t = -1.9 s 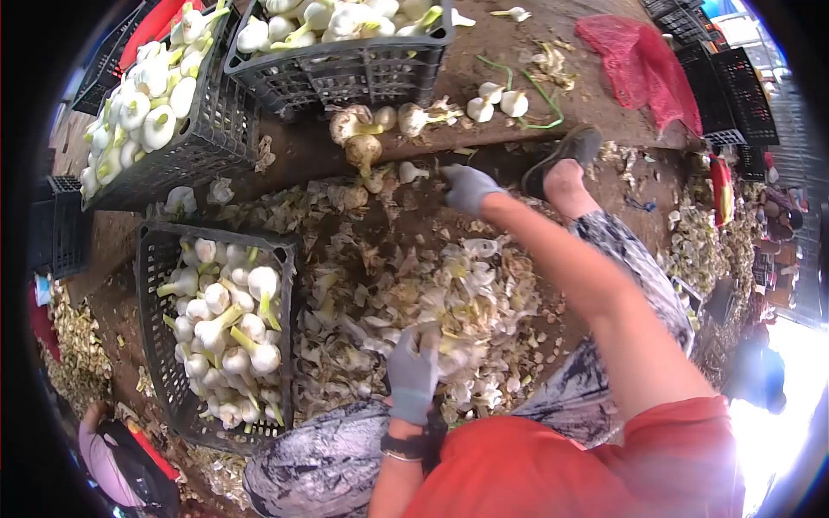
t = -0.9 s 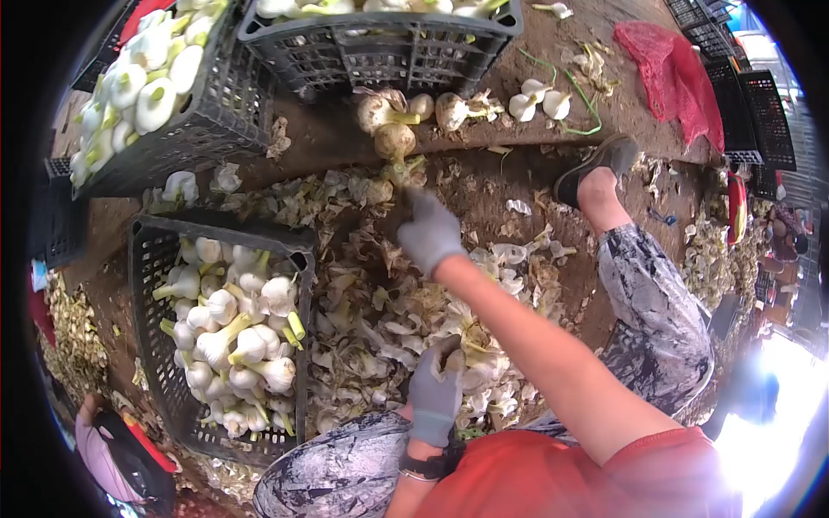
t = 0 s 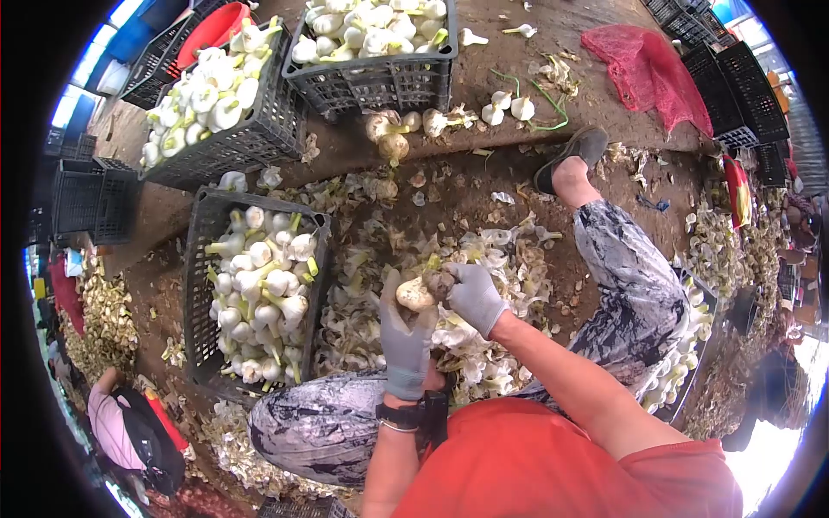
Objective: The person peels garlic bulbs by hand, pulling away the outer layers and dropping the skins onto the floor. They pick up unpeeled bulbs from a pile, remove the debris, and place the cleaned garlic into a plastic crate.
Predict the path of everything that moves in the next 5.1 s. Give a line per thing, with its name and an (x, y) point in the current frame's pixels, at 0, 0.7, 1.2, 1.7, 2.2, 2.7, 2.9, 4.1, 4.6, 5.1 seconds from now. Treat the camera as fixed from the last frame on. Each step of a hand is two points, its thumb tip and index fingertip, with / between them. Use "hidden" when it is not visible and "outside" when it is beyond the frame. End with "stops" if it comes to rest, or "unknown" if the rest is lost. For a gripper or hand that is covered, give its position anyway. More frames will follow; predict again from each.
garlic bulb with green stem: (416, 294) (446, 355) (463, 314) (428, 327) (294, 307) stops
garlic bulb with tan skin: (383, 188) (383, 188) (383, 188) (383, 188) (391, 191) (400, 279) (406, 295) (439, 350) (426, 331) (436, 338)
left hand: (429, 305)/(399, 275) (415, 329)/(457, 333) (426, 342)/(437, 332) (443, 340)/(403, 300) (297, 293)/(272, 286) (408, 282)/(376, 258) (410, 301)/(390, 273) (420, 334)/(448, 342) (418, 336)/(438, 323) (452, 344)/(438, 305)
right hand: (434, 282)/(429, 281) (460, 320)/(441, 308) (486, 295)/(476, 282) (448, 291)/(444, 303) (394, 182)/(399, 173) (412, 250)/(395, 239) (413, 282)/(410, 277) (466, 334)/(446, 327) (464, 337)/(456, 330) (467, 347)/(455, 312)

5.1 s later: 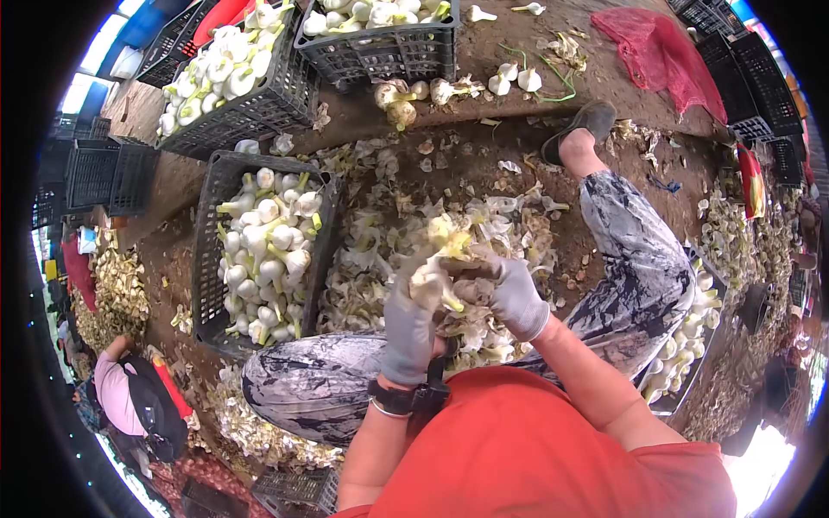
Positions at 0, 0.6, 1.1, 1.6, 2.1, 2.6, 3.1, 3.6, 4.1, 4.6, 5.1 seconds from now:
garlic bulb with tan skin: (430, 284) (433, 267) (458, 255) (450, 286) (429, 299) (443, 298) (421, 279) hidden hidden hidden hidden
large brownish garlic bulb: (400, 113) (400, 113) (400, 113) (400, 113) (400, 113) (400, 113) (400, 113) (400, 113) (413, 222) (413, 262) (426, 299)
left hand: (439, 279)/(431, 246) (407, 263)/(422, 235) (422, 273)/(408, 247) (430, 284)/(437, 263) (432, 302)/(442, 289) (431, 310)/(432, 298) (433, 299)/(410, 266) (324, 239)/(342, 220) (418, 221)/(376, 196) (392, 261)/(389, 232) (396, 272)/(443, 277)
right hand: (459, 290)/(448, 255) (455, 270)/(448, 253) (487, 263)/(474, 239) (472, 275)/(458, 248) (461, 310)/(433, 291) (471, 269)/(460, 246) (459, 257)/(449, 246) (419, 148)/(405, 131) (423, 181)/(406, 168) (431, 252)/(427, 254) (466, 268)/(442, 252)

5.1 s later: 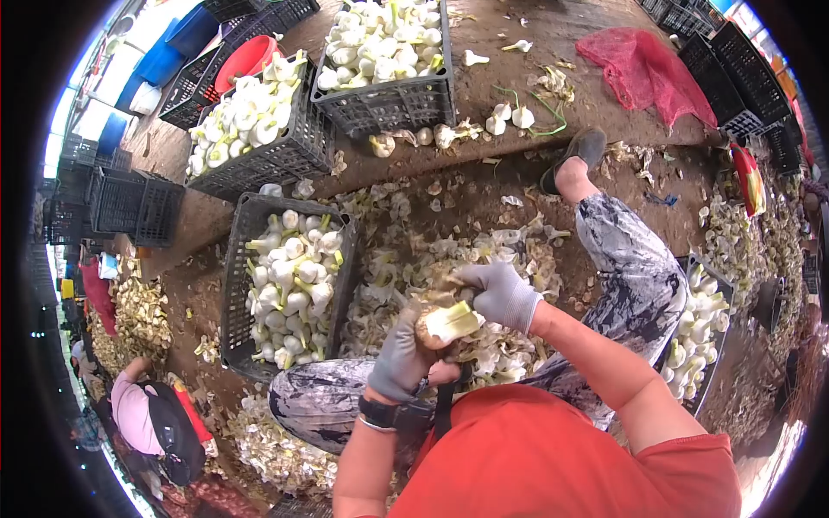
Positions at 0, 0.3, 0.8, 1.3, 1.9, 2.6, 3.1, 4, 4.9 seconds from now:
large brownish garlic bulb: (438, 326) (440, 306) (447, 339) (471, 329) (471, 337) (489, 286) (728, 341) hidden hidden
brown-streaked garlic bulb: (382, 145) (382, 145) (382, 145) (382, 145) (382, 145) (382, 145) (382, 145) (382, 145) (425, 274)
left hand: (407, 298)/(448, 303) (430, 297)/(435, 281) (429, 304)/(470, 317) (454, 304)/(488, 310) (466, 314)/(472, 303) (452, 338)/(436, 311) (460, 307)/(460, 295) (452, 278)/(447, 267) (440, 278)/(409, 254)
right hand: (468, 295)/(447, 282) (463, 300)/(452, 292) (479, 322)/(462, 310) (504, 277)/(493, 272) (486, 321)/(478, 309) (523, 283)/(509, 284) (727, 345)/(729, 333) (402, 160)/(394, 143) (440, 260)/(439, 263)

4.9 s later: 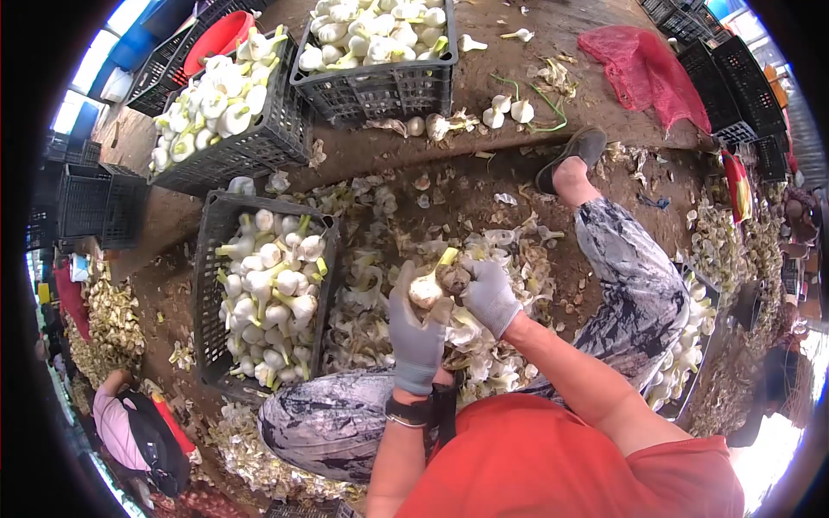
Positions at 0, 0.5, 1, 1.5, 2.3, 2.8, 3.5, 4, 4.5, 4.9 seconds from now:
brown-streaked garlic bulb: (426, 290) (434, 329) (466, 338) (502, 293) (466, 324) hidden hidden hidden hidden hidden
left hand: (447, 299)/(409, 268) (418, 317)/(454, 316) (463, 318)/(492, 313) (442, 361)/(423, 344) (509, 381)/(493, 366) (454, 366)/(444, 357) (490, 369)/(479, 346) (465, 411)/(463, 391) (470, 405)/(457, 399) (519, 398)/(513, 374)
right hand: (444, 276)/(441, 277) (467, 328)/(461, 317) (498, 336)/(486, 302) (537, 276)/(522, 277) (505, 320)/(501, 317) (732, 331)/(732, 329) (660, 251)/(653, 238) (464, 384)/(447, 370) (482, 369)/(447, 377) (513, 404)/(494, 394)

